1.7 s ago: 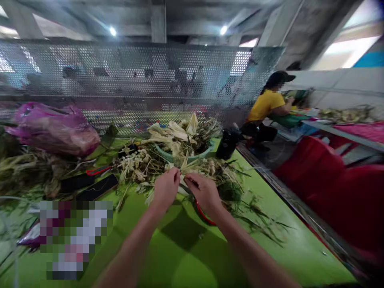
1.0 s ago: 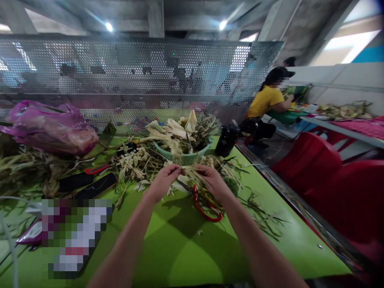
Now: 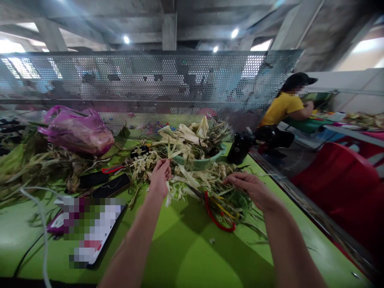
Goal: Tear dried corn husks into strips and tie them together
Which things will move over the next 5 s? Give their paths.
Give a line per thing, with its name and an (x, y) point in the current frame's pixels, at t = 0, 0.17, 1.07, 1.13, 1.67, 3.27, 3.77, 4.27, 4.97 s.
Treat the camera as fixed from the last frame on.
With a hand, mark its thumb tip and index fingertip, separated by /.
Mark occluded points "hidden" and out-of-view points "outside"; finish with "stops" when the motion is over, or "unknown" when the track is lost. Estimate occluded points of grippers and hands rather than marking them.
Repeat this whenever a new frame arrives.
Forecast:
scissors with red and yellow handles: (213, 207) (213, 207) (210, 210) (211, 211) (234, 214) (210, 226) stops
frayed dried corn husk strip: (169, 163) (168, 164) (172, 169) (172, 169) (173, 166) (179, 167) (194, 175) (202, 177) (193, 179)
left hand: (170, 160)/(169, 163) (169, 161)/(168, 163) (176, 163)/(174, 165) (175, 163)/(174, 164) (177, 163)/(175, 166) (180, 166)/(179, 169) (196, 175)/(196, 177) (205, 182)/(202, 186) (198, 178)/(193, 182)
right hand: (229, 177)/(224, 182) (232, 182)/(229, 187) (229, 220)/(217, 203) (231, 221)/(219, 203) (228, 219)/(216, 199) (219, 230)/(204, 215) (195, 174)/(193, 175) (203, 178)/(203, 180) (205, 181)/(195, 176)

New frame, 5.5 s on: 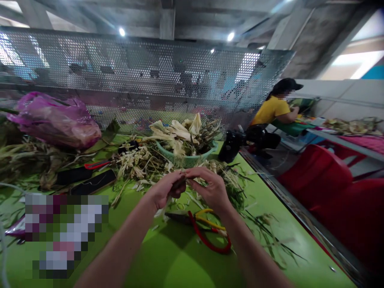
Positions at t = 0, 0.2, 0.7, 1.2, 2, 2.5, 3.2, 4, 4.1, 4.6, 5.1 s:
frayed dried corn husk strip: (184, 177) (186, 178) (191, 173) (189, 174) (181, 190) (182, 194) (183, 192) (181, 193) (181, 193) (182, 195) (180, 200)
left hand: (185, 174)/(183, 180) (188, 179)/(188, 181) (190, 182)/(193, 175) (190, 175)/(189, 175) (188, 173)/(185, 174) (188, 180)/(184, 177) (189, 180)/(187, 179) (185, 179)/(183, 176) (184, 179)/(183, 175) (182, 180)/(186, 175) (182, 177)/(188, 175)
right hand: (191, 179)/(187, 178) (192, 176)/(189, 175) (196, 173)/(195, 173) (193, 174)/(193, 175) (192, 174)/(191, 174) (190, 177)/(190, 178) (194, 174)/(190, 173) (189, 180)/(188, 180) (190, 179)/(188, 177) stops

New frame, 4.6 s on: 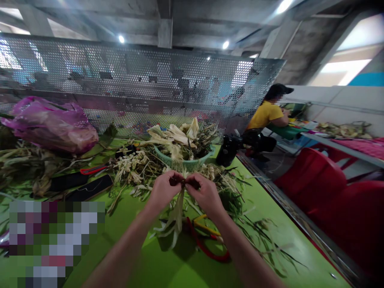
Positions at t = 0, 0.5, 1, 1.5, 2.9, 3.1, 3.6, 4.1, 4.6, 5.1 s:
left hand: (180, 184)/(183, 180) (180, 182)/(186, 180) (182, 181)/(187, 181) (182, 178)/(181, 178) (183, 176)/(178, 175) (186, 181)/(179, 179) (187, 183)/(184, 182) (185, 182)/(182, 180) (183, 184)/(180, 180) (181, 184)/(182, 180)

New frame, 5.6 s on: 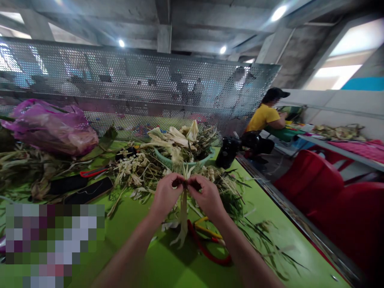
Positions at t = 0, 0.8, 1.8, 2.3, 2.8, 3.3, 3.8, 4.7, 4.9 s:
frayed dried corn husk strip: (184, 202) (187, 201) (187, 198) (185, 197) (181, 195) (183, 200) (176, 192) (175, 177) (177, 181)
left hand: (181, 185)/(185, 182) (183, 185)/(186, 182) (185, 182)/(184, 181) (184, 178)/(180, 181) (180, 175)/(177, 176) (192, 187)/(190, 185) (182, 179)/(179, 177) (157, 163)/(155, 163) (157, 160)/(153, 151)
right hand: (189, 185)/(188, 185) (191, 184)/(189, 182) (193, 180)/(192, 181) (196, 177)/(195, 179) (192, 177)/(192, 179) (192, 179)/(192, 179) (192, 178)/(190, 178) (189, 181)/(186, 185) (191, 184)/(189, 186)

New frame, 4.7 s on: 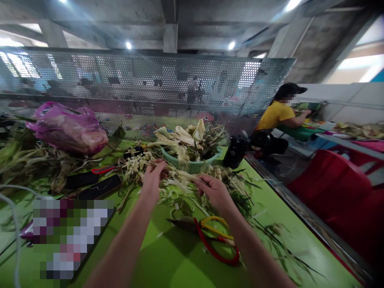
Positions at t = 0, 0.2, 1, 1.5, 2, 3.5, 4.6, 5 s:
long pale corn husk strip: hidden hidden (205, 165) (209, 169) (202, 168) (191, 174) (206, 172) (202, 169)
left hand: (164, 161)/(162, 161) (163, 158)/(160, 150) (190, 179)/(190, 185) (190, 183)/(190, 190) (192, 182)/(191, 190) (186, 174)/(186, 179) (197, 189)/(194, 194) (192, 180)/(193, 184)
right hand: (196, 180)/(192, 183) (197, 182)/(195, 185) (212, 170)/(213, 167) (213, 171)/(212, 173) (209, 173)/(210, 176) (194, 185)/(193, 183) (212, 171)/(209, 173) (201, 178)/(200, 176)

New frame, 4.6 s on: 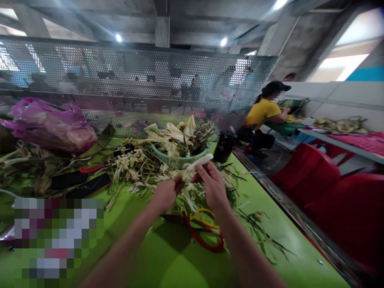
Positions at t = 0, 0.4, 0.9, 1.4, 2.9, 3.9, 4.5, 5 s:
long pale corn husk strip: (193, 166) (189, 164) (172, 168) (167, 172) (171, 181) (158, 171) (156, 173) (160, 175)
left hand: (186, 184)/(183, 189) (180, 175)/(182, 179) (184, 180)/(185, 184) (178, 173)/(179, 180) (186, 181)/(184, 191) (169, 166)/(171, 168) (169, 166)/(172, 169) (173, 170)/(175, 174)
right hand: (198, 165)/(196, 167) (188, 172)/(188, 170) (184, 178)/(176, 173) (190, 172)/(184, 167) (186, 173)/(188, 178) (183, 175)/(182, 173) (178, 181)/(180, 183) (181, 177)/(181, 170)

